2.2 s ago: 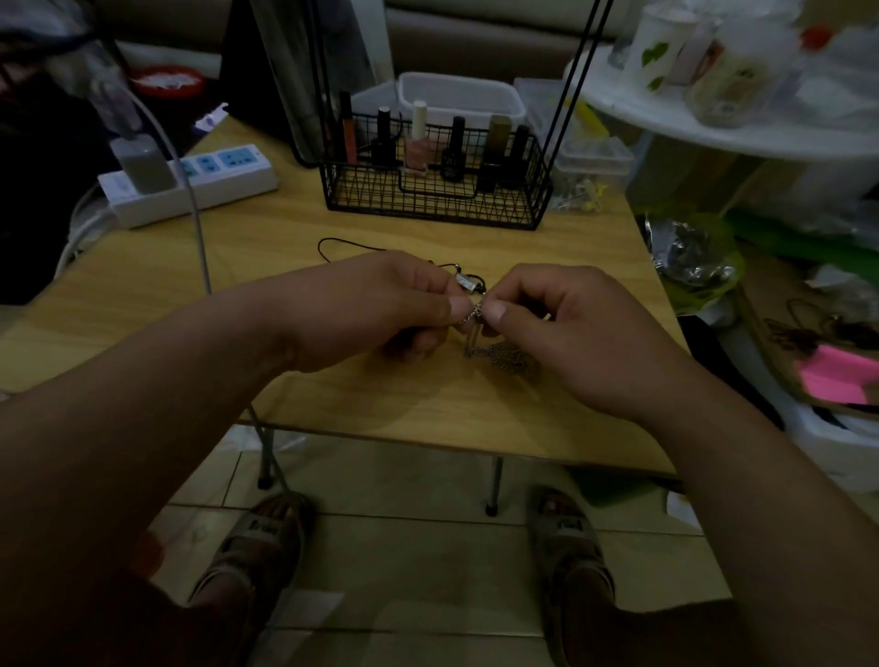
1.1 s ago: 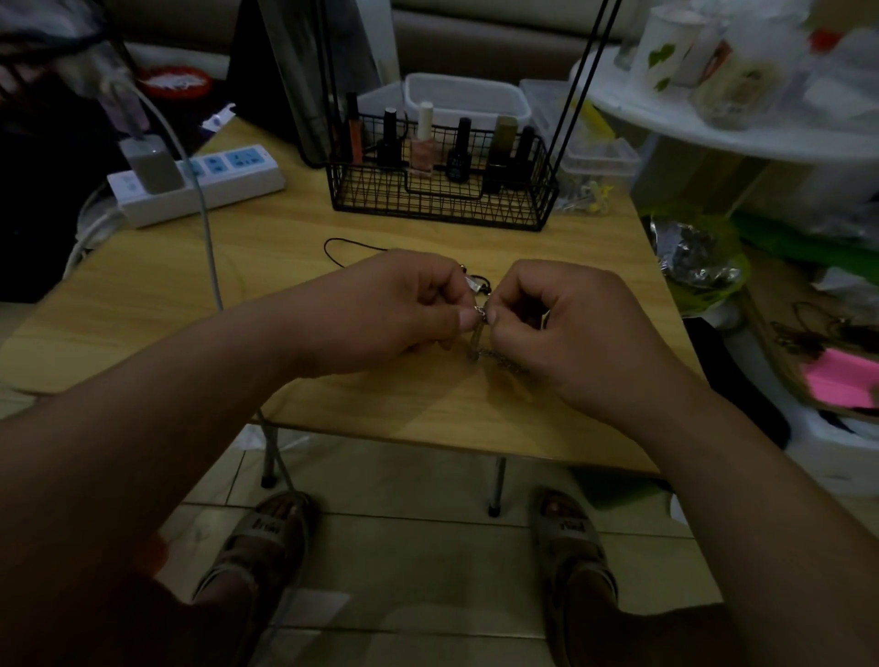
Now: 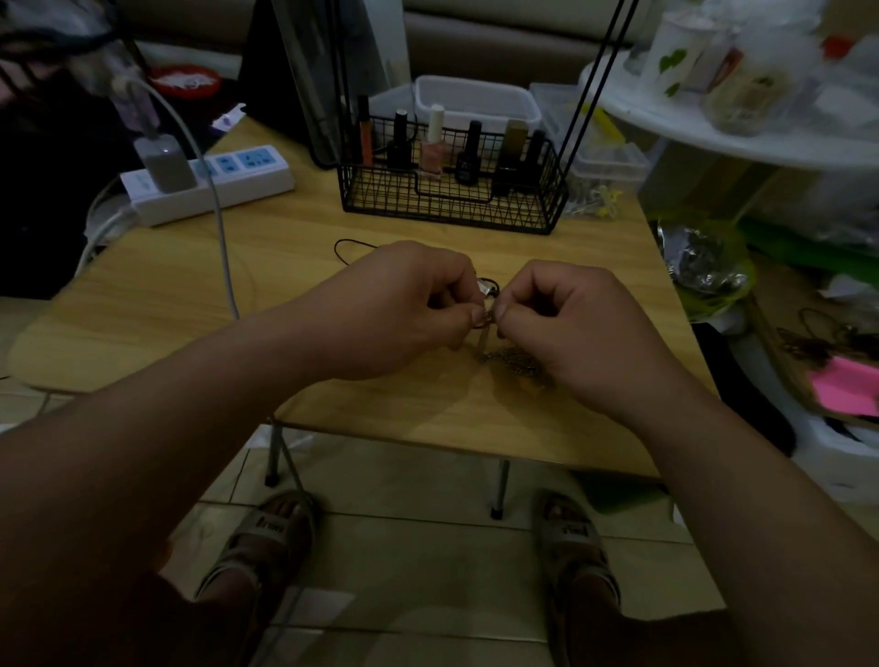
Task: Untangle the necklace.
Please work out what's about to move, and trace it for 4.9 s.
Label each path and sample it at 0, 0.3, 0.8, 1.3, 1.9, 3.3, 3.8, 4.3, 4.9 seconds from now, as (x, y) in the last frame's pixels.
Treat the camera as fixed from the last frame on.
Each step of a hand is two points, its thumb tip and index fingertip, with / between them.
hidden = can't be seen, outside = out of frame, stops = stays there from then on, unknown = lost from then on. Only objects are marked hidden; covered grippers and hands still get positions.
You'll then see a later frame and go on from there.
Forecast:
silver chain necklace with oval pendant: (489, 322) (491, 305) (494, 309) (495, 296) (500, 301) (484, 314) (482, 318) (475, 338) (473, 342)
left hand: (478, 317)/(478, 323) (481, 311)/(483, 309) (481, 329)/(478, 320) (474, 298)/(479, 309) (475, 302)/(485, 314) (470, 304)/(476, 314) (474, 303)/(476, 316) (464, 330)/(464, 326) (464, 327)/(468, 326)
right hand: (497, 315)/(497, 323) (501, 293)/(493, 312) (505, 298)/(492, 312) (509, 298)/(497, 299) (518, 291)/(516, 273) (501, 317)/(503, 322) (497, 307)/(491, 314) (482, 324)/(478, 337) (478, 317)/(473, 331)

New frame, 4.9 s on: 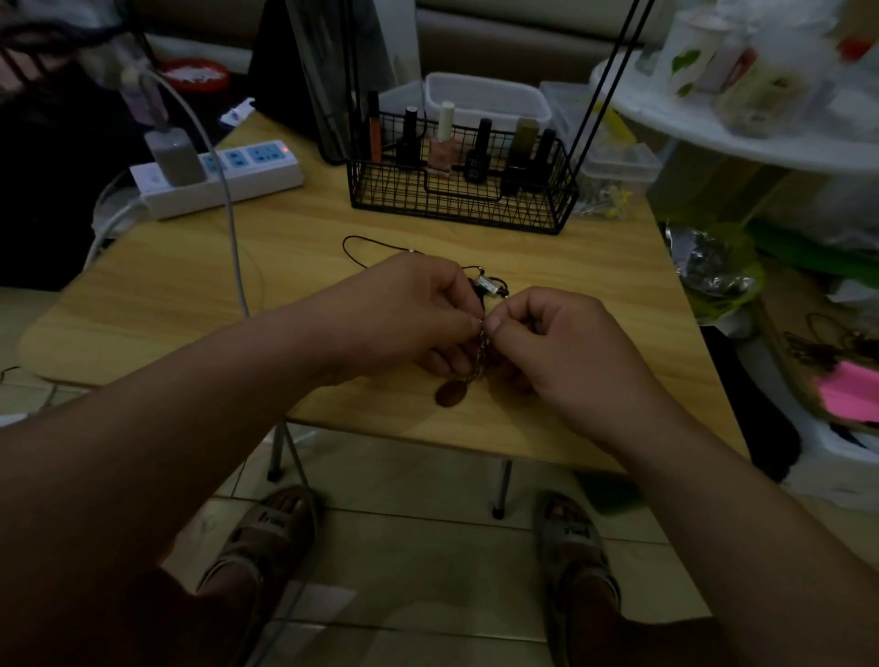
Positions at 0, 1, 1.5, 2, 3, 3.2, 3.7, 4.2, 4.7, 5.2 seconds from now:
silver chain necklace with oval pendant: (482, 341) (491, 336) (494, 331) (499, 335) (489, 302) (486, 317) (490, 319) (485, 324) (484, 333) (478, 338)
left hand: (473, 326)/(476, 325) (472, 322)/(485, 307) (483, 339)/(486, 313) (493, 327)/(486, 325) (478, 293)/(479, 306) (479, 330)/(474, 325) (479, 325)/(480, 315) (482, 314)/(485, 316) (486, 345)/(480, 333) (475, 345)/(466, 335)
right hand: (487, 316)/(482, 330) (502, 326)/(491, 334) (502, 322)/(499, 317) (507, 306)/(503, 308) (491, 302)/(493, 314) (492, 319)/(497, 326) (499, 333)/(509, 301) (497, 316)/(489, 332) (487, 337)/(487, 341) (480, 338)/(481, 341)

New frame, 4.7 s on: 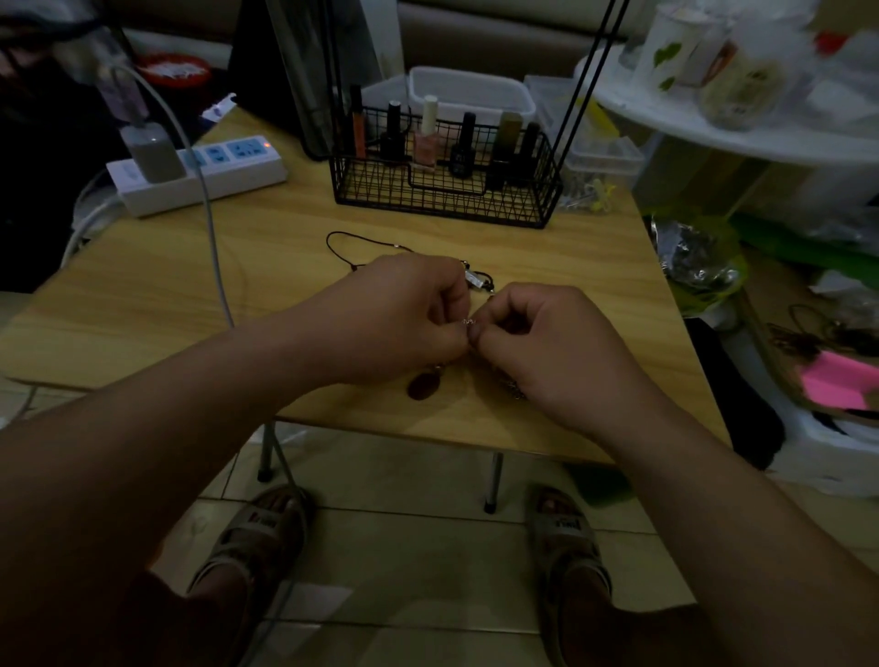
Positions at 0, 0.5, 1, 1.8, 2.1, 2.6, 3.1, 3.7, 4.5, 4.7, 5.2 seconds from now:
silver chain necklace with oval pendant: (468, 327) (462, 333) (461, 332) (476, 310) (473, 320) (474, 301) (473, 308) (479, 302) (487, 262) (489, 262) (506, 277)
left hand: (470, 339)/(464, 327) (460, 340)/(451, 329) (456, 337)/(450, 329) (460, 297)/(458, 295) (461, 335)/(460, 326) (465, 278)/(465, 284) (474, 300)/(470, 297) (463, 313)/(462, 303) (447, 263)/(457, 274) (449, 262)/(458, 274) (466, 295)/(465, 311)
right hand: (471, 330)/(471, 335) (464, 332)/(465, 336) (464, 333)/(468, 335) (489, 310)/(487, 319) (482, 313)/(479, 323) (495, 310)/(489, 319) (477, 313)/(475, 315) (496, 296)/(493, 300) (528, 259)/(522, 254) (537, 266)/(529, 261) (539, 268)/(530, 260)

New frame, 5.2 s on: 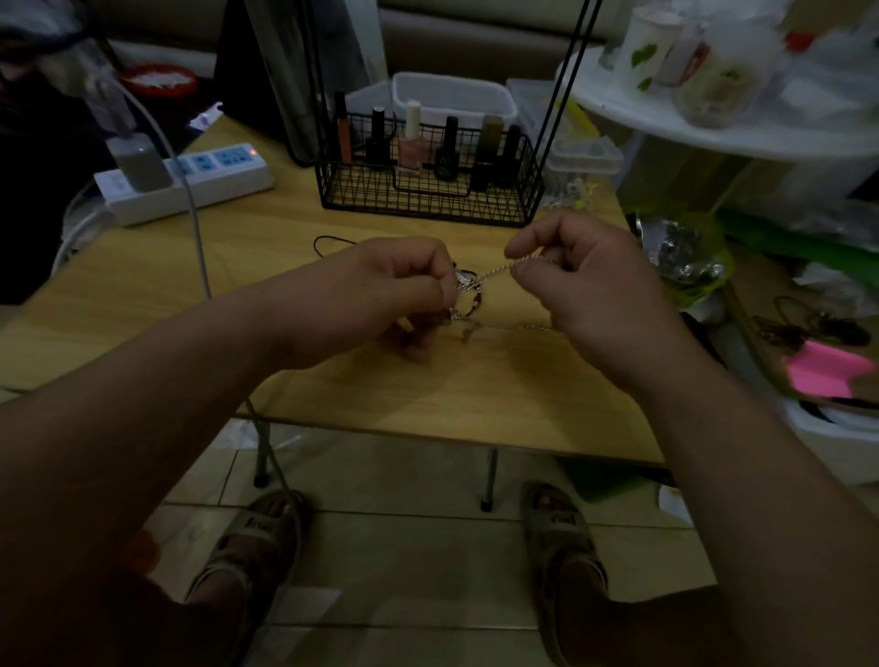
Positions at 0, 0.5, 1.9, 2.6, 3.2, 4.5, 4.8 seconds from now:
silver chain necklace with oval pendant: (488, 275) (508, 240) (517, 274) (457, 229) (445, 241) (436, 238) (447, 252)
left hand: (449, 294)/(448, 309) (456, 264)/(451, 280) (418, 314)/(459, 295) (355, 218)/(358, 195) (322, 204)/(318, 172) (415, 255)/(470, 227) (427, 270)/(484, 240)
right hand: (520, 266)/(511, 258) (556, 205)/(543, 251) (603, 189)/(608, 241) (555, 278)/(537, 304) (556, 321)/(554, 334) (527, 269)/(527, 256) (484, 256)/(466, 263)

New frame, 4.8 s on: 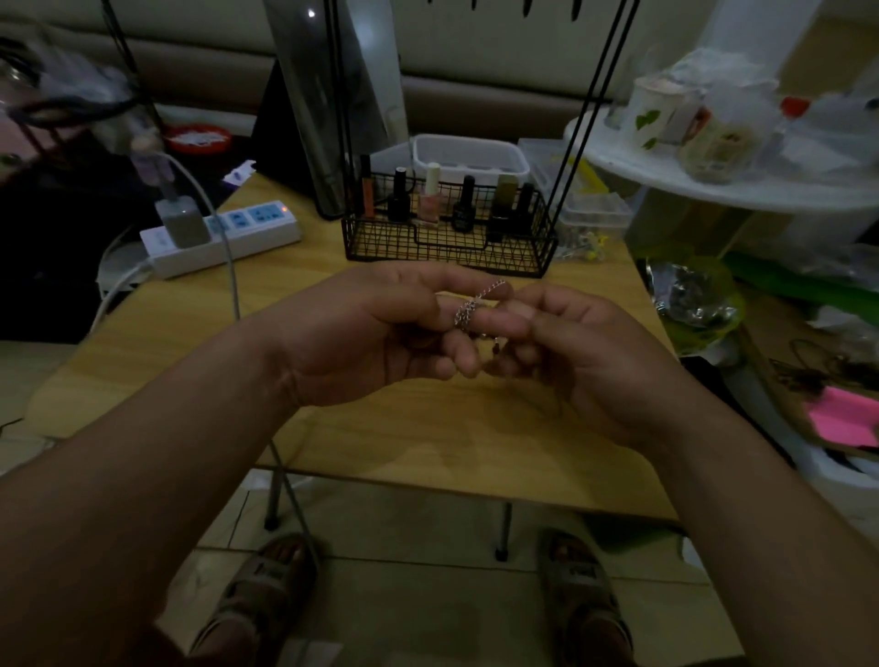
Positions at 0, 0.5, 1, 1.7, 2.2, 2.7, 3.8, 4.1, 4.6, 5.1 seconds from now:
silver chain necklace with oval pendant: (470, 311) (499, 332) (498, 334) (495, 338) (483, 346) (501, 329) (490, 331) (492, 326) (478, 331) (486, 327)
left hand: (452, 328)/(505, 300) (474, 345)/(485, 345) (481, 329)/(488, 343) (465, 326)/(471, 342) (477, 320)/(485, 322) (502, 353)/(487, 338) (465, 324)/(485, 317) (474, 333)/(486, 323) (471, 307)/(468, 323) (472, 315)/(474, 316)
right hand: (505, 314)/(488, 320) (547, 290)/(540, 315) (514, 336)/(515, 320) (517, 338)/(500, 329) (493, 369)/(484, 370) (514, 333)/(499, 344) (502, 336)/(500, 341) (506, 334)/(500, 340) (496, 337)/(485, 345) (496, 335)/(492, 336)

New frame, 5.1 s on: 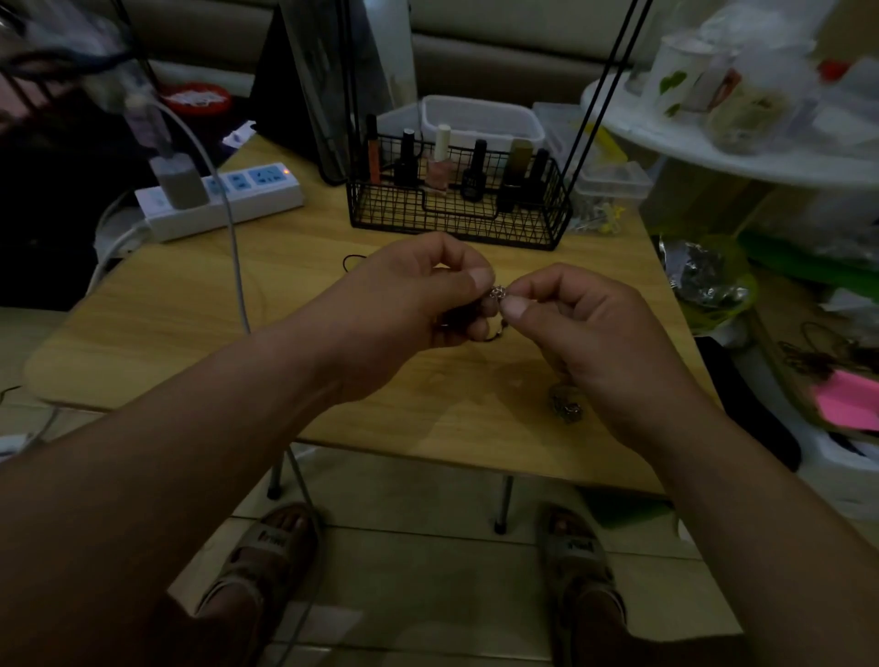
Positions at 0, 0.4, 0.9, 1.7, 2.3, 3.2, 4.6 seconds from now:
silver chain necklace with oval pendant: (499, 296) (507, 307) (512, 323) (506, 326) (522, 310) (520, 309) (499, 323)
left hand: (483, 283)/(485, 284) (490, 303)/(490, 293) (492, 340)/(499, 326) (492, 318)/(493, 329) (505, 313)/(505, 320) (465, 299)/(485, 311) (468, 315)/(498, 329)
right hand: (508, 304)/(504, 306) (515, 303)/(513, 308) (528, 291)/(524, 294) (518, 317)/(507, 328) (532, 308)/(525, 313) (555, 304)/(544, 307) (511, 315)/(500, 344)

